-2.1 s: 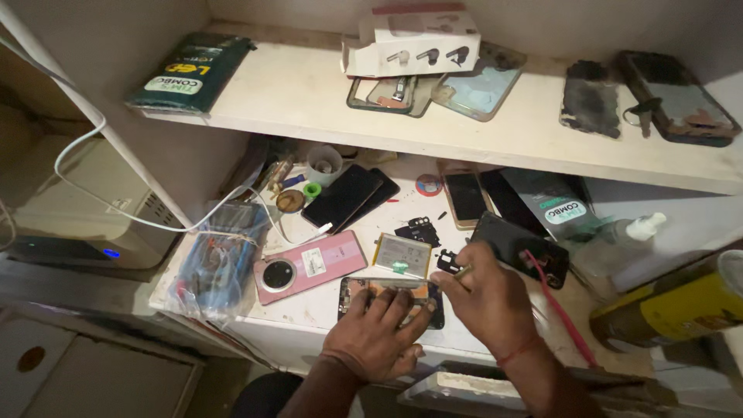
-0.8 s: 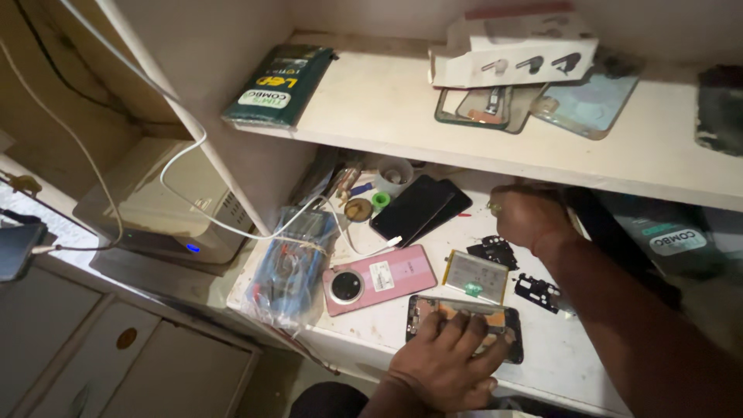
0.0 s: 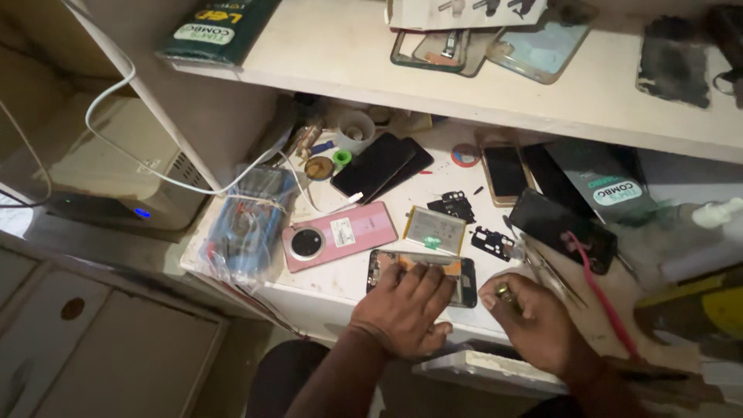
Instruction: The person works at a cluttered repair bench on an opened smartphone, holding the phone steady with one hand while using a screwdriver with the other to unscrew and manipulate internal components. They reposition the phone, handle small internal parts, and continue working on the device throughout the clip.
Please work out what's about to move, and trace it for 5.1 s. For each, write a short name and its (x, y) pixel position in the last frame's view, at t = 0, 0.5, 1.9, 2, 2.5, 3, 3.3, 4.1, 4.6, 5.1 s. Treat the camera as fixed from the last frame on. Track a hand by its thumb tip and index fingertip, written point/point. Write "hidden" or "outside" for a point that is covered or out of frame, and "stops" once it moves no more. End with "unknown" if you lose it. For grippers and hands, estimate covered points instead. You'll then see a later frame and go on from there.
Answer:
yellow-green precision screwdriver: (506, 295) (497, 297) (505, 300) (515, 283) (531, 291) (528, 287) (527, 288) (523, 289) (520, 292) (511, 291)
right hand: (486, 300)/(486, 298) (478, 302)/(478, 295) (483, 305)/(479, 294) (504, 291)/(495, 282) (539, 286)/(561, 264) (538, 277)/(560, 258) (535, 280)/(556, 266) (529, 279)/(553, 261) (522, 285)/(543, 268) (508, 279)/(512, 264)

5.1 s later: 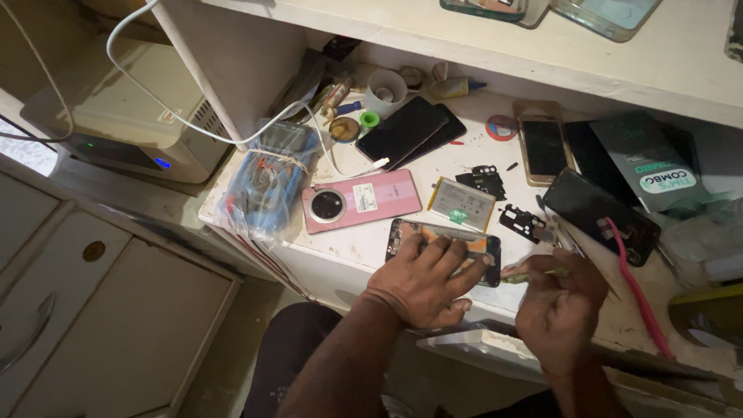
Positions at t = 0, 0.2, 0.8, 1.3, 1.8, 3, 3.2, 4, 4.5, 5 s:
yellow-green precision screwdriver: (536, 275) (522, 276) (518, 265) (510, 264) (518, 269) (514, 262) (519, 268) (520, 261) (523, 272) (525, 270)
right hand: (535, 263)/(540, 247) (524, 267)/(525, 260) (497, 269)/(516, 246) (500, 275)/(501, 251) (497, 277)/(518, 246) (493, 267)/(497, 251) (493, 267)/(507, 257) (495, 274)/(519, 247) (495, 275)/(517, 260) (497, 275)/(519, 260)

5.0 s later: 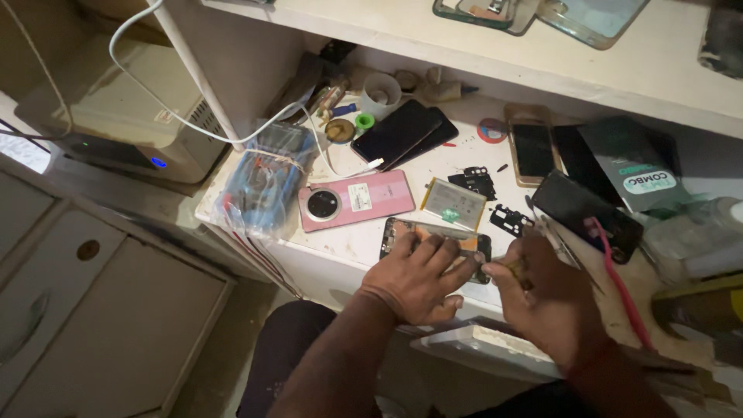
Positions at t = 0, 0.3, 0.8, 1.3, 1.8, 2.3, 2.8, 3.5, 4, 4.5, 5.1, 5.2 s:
yellow-green precision screwdriver: (515, 268) (516, 254) (510, 264) (510, 258) (508, 257) (511, 258) (518, 254) (501, 262) (500, 257) (508, 268) (511, 261) (517, 248)
right hand: (488, 273)/(510, 258) (487, 262)/(514, 229) (495, 275)/(494, 232) (498, 269)/(502, 222) (496, 270)/(507, 223) (500, 268)/(507, 223) (496, 269)/(508, 235) (489, 272)/(486, 240) (483, 268)/(489, 244) (483, 273)/(488, 253) (482, 266)/(504, 238) (494, 256)/(512, 220)

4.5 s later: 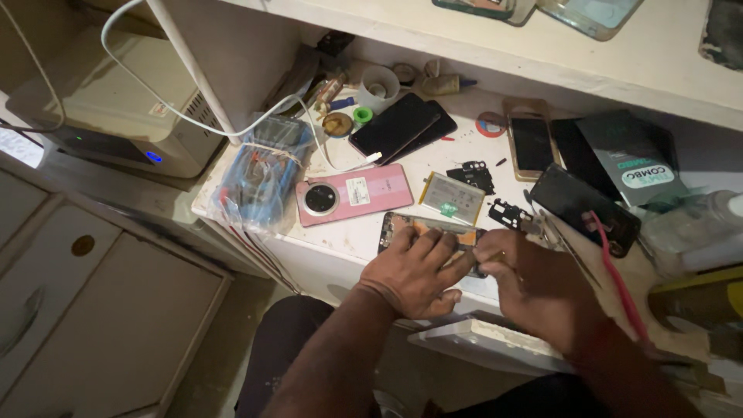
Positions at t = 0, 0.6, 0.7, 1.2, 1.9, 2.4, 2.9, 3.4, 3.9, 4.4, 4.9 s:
yellow-green precision screwdriver: (506, 262) (509, 255) (516, 243) (533, 160) (480, 144) (480, 142) (487, 135) (488, 137) (480, 135) (483, 138) (476, 141)
left hand: (456, 296)/(468, 251) (455, 294)/(468, 250) (453, 297)/(468, 251) (450, 300)/(465, 252) (448, 306)/(465, 256) stops
right hand: (482, 267)/(486, 247) (480, 260)/(502, 232) (492, 251)/(511, 215) (516, 161)/(514, 157) (472, 149)/(472, 146) (480, 148)/(471, 140) (483, 138)/(473, 133) (485, 144)/(474, 136) (478, 142)/(471, 134) (481, 145)/(474, 136) (473, 147)/(472, 141)

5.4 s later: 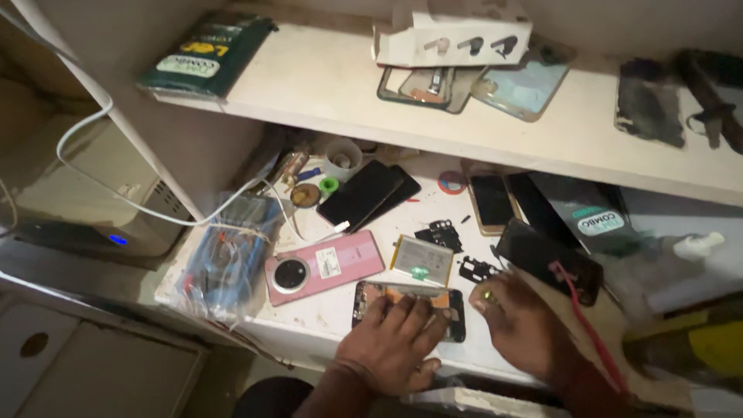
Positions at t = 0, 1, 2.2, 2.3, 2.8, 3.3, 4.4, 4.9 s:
yellow-green precision screwdriver: (488, 296) (478, 296) (476, 300) (479, 297) (465, 301) (475, 293) (475, 278) (481, 279)
right hand: (482, 300)/(480, 299) (470, 301)/(468, 297) (464, 304)/(462, 294) (465, 302)/(462, 292) (471, 307)/(454, 300) (469, 299)/(463, 294) (457, 297)/(459, 291) (461, 296)/(458, 292)

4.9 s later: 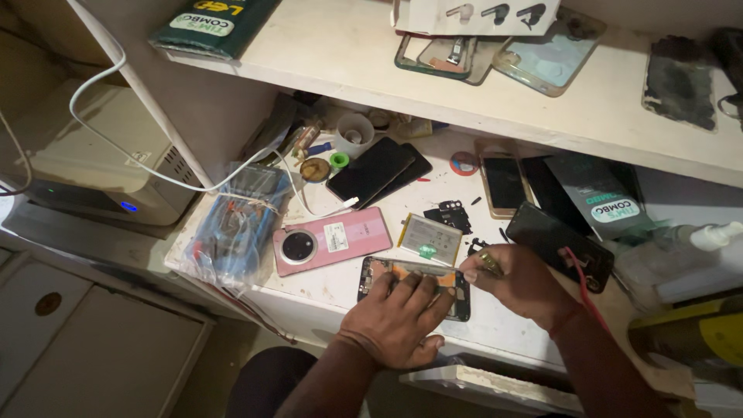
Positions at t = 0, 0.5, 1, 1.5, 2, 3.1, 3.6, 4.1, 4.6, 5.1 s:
yellow-green precision screwdriver: (488, 264) (486, 266) (487, 267) (487, 265) (498, 250) (538, 254) (522, 261) (508, 262) (498, 262) (500, 260)
right hand: (466, 279)/(463, 275) (463, 282)/(464, 276) (463, 282)/(467, 275) (465, 281)/(465, 273) (490, 255)/(486, 260) (504, 262)/(593, 234) (490, 273)/(558, 241) (483, 274)/(539, 239) (477, 273)/(531, 236) (478, 273)/(529, 237)

